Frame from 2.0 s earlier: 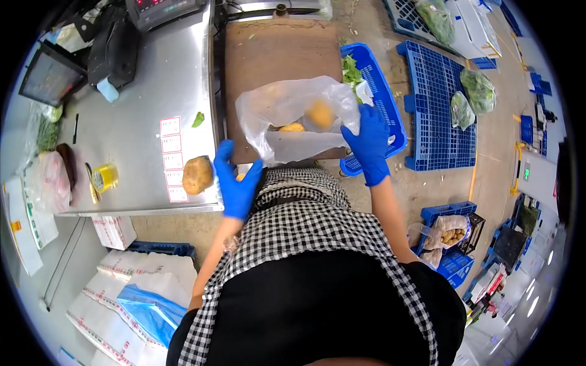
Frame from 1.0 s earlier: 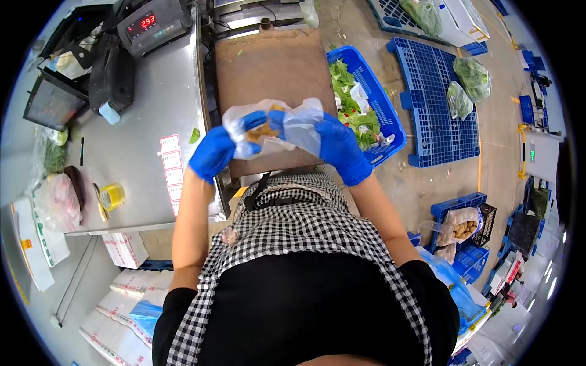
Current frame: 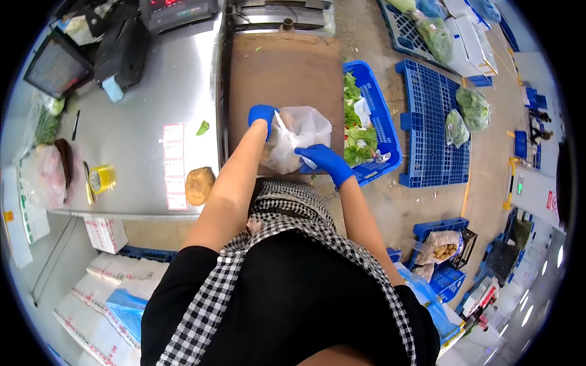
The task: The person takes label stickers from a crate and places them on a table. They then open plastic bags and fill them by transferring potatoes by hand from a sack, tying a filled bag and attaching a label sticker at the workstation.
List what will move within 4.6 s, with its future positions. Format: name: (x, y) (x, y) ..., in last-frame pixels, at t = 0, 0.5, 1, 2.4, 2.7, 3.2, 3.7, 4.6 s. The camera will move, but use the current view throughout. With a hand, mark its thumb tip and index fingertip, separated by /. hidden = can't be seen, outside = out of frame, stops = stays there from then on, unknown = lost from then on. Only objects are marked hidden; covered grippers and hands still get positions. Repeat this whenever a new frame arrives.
small clear plastic bag of potatoes: (295, 137) (292, 133) (263, 136) (264, 143) (264, 143) (264, 143) (264, 143) (284, 144)
strip of red-bordered label stickers: (175, 167) (175, 167) (175, 167) (175, 157) (178, 162) (198, 174) (182, 151) (158, 133)
single label sticker: (174, 133) (174, 133) (174, 133) (174, 133) (174, 133) (211, 130) (323, 85) (299, 129)
left hand: (275, 113)/(270, 112) (265, 106)/(268, 111) (298, 133)/(302, 128) (170, 155)/(150, 153) (173, 154)/(162, 153) (190, 146)/(195, 136) (177, 126)/(182, 116) (281, 174)/(289, 139)
right hand: (298, 149)/(301, 159) (336, 151)/(321, 148) (301, 120)/(293, 108) (348, 141)/(347, 134) (281, 133)/(279, 119) (193, 137)/(195, 123) (338, 89)/(333, 88) (311, 132)/(323, 122)

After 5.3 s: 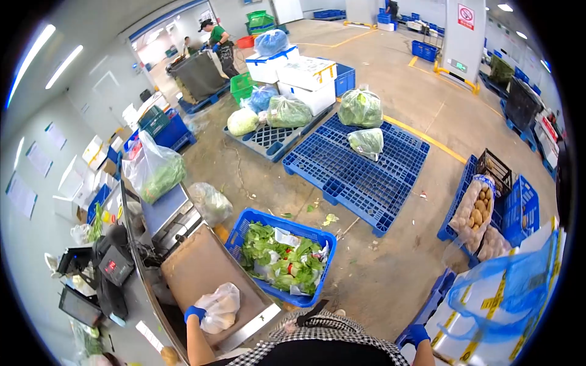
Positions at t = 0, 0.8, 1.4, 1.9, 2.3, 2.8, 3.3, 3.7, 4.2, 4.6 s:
small clear plastic bag of potatoes: (218, 307) (307, 198) (333, 142) (341, 127) stops
left hand: (205, 312)/(199, 313) (299, 192)/(298, 194) (335, 130)/(329, 131) (361, 124)/(359, 127) (366, 341)/(365, 347) (420, 318)/(418, 312) outside outside outside outside
right hand: (406, 327)/(407, 329) (429, 218)/(430, 223) (417, 137)/(415, 140) (408, 133)/(408, 136) (359, 166)/(360, 168) (324, 282)/(320, 277) outside outside outside/(196, 364) outside/(204, 363)

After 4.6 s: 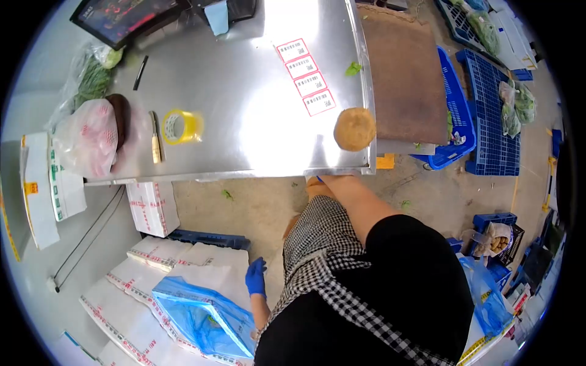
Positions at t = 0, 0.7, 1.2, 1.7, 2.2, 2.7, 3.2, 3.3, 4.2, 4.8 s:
large clear plastic bag: hidden (307, 191) (350, 258) (446, 266) (504, 243) (527, 234) (536, 240) (538, 234) (537, 224) (547, 223)
left hand: (261, 263)/(262, 259) (300, 211)/(294, 208) (335, 248)/(334, 250) (450, 295)/(441, 293) (506, 245)/(504, 245) (521, 248)/(519, 247) (539, 234)/(538, 234) (541, 229)/(539, 229) (540, 245)/(538, 244) (551, 198)/(552, 193)
right hand: (319, 171)/(324, 165) (299, 230)/(304, 230) (328, 278)/(328, 279) (442, 301)/(444, 296) (505, 260)/(504, 255) (522, 249)/(519, 247) (538, 240)/(538, 239) (536, 241)/(536, 242) (533, 256)/(532, 253) (542, 249)/(541, 249)

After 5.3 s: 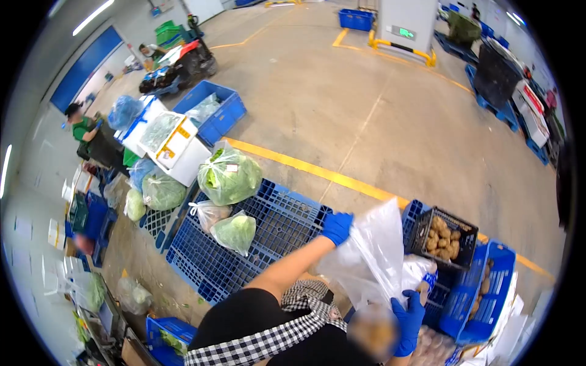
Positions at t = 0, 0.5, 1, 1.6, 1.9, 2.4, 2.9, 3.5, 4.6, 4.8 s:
large clear plastic bag: (371, 256) (394, 307) (345, 291) (342, 298) (341, 296) (346, 299) (347, 298) (349, 297) (355, 291) (355, 297)
large oblong potato: hidden hidden (384, 327) (381, 322) (381, 322) (383, 324) (375, 320) (357, 301) stops
left hand: (351, 226)/(354, 220) (370, 274)/(366, 271) (377, 252)/(377, 250) (358, 271)/(359, 272) (350, 263)/(353, 266) (349, 276)/(351, 277) (348, 280)/(352, 280) (354, 276)/(359, 278) (363, 281)/(368, 279) (368, 281)/(372, 276)
right hand: (390, 303)/(402, 295) (391, 326)/(401, 323) (327, 310)/(330, 310) (377, 326)/(390, 320) (375, 325)/(391, 319) (388, 322)/(391, 324) (377, 322)/(381, 317) (358, 313)/(360, 310) (347, 301)/(348, 299) (353, 310)/(353, 307)

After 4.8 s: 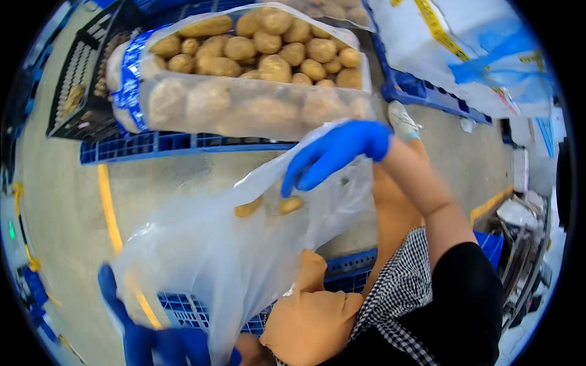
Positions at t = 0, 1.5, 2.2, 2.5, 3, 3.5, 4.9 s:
large clear plastic bag: (243, 233) (234, 219) (202, 262) (225, 258) (212, 261) (233, 254) (230, 246)
large lumpy potato: hidden (208, 116) (244, 244) (225, 229) (225, 229) (225, 229) hidden
rough round potato: (275, 70) (275, 70) (275, 70) (275, 70) (275, 164) (270, 236) hidden
brown potato: hidden hidden (282, 108) (282, 108) (282, 108) (289, 84) hidden
left hand: (128, 262)/(121, 233) (142, 253)/(148, 232) (145, 307)/(145, 276) (159, 310)/(163, 290) (164, 294)/(171, 267) (177, 291)/(184, 260) (177, 282)/(177, 254)
right hand: (299, 180)/(288, 179) (217, 115)/(195, 107) (243, 231)/(225, 228) (256, 103)/(251, 87) (297, 161)/(256, 131) (277, 80)/(280, 69) (256, 144)/(252, 122)

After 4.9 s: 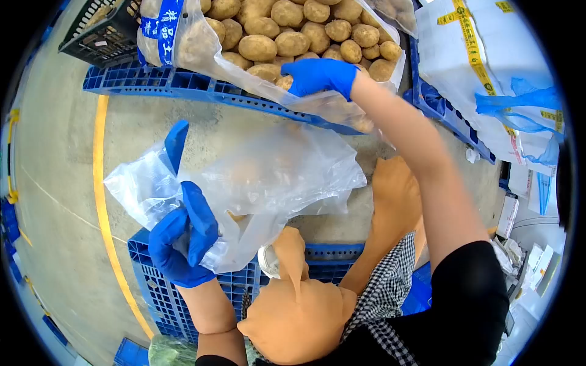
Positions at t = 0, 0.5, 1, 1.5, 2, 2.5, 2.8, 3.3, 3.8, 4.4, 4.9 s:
large clear plastic bag: (247, 188) (245, 192) (242, 190) (249, 181) (223, 201) (204, 211) (230, 184) (227, 176) (232, 178) (240, 174) (232, 172)
large round potato: (287, 83) (299, 79) (350, 78) (242, 172) stops
oval yellow potato: hidden hidden hidden (341, 79) (323, 79) (228, 192) (199, 173) (199, 173) (199, 173) hidden hidden
pale yellow potato: hidden hidden hidden (309, 68) (309, 68) (309, 68) (309, 68) (299, 67) (197, 150) hidden hidden
oval brown potato: (292, 43) (292, 43) (292, 43) (292, 43) (292, 43) (292, 43) (292, 43) (292, 43) (292, 43) (256, 27) hidden
left hand: (170, 219)/(176, 186) (168, 232)/(176, 199) (157, 217)/(154, 173) (165, 220)/(186, 193) (156, 208)/(144, 160) (125, 252)/(127, 202) (145, 206)/(144, 173) (154, 197)/(155, 155) (152, 208)/(156, 163) (163, 216)/(166, 167) (157, 206)/(161, 170)
right hand: (287, 97)/(286, 77) (289, 87)/(288, 76) (376, 61)/(331, 60) (269, 139)/(260, 138) (323, 84)/(320, 64) (235, 179)/(225, 169) (282, 45)/(276, 32) (308, 64)/(286, 49) (264, 45)/(263, 32) (250, 29)/(258, 15) (294, 5)/outside

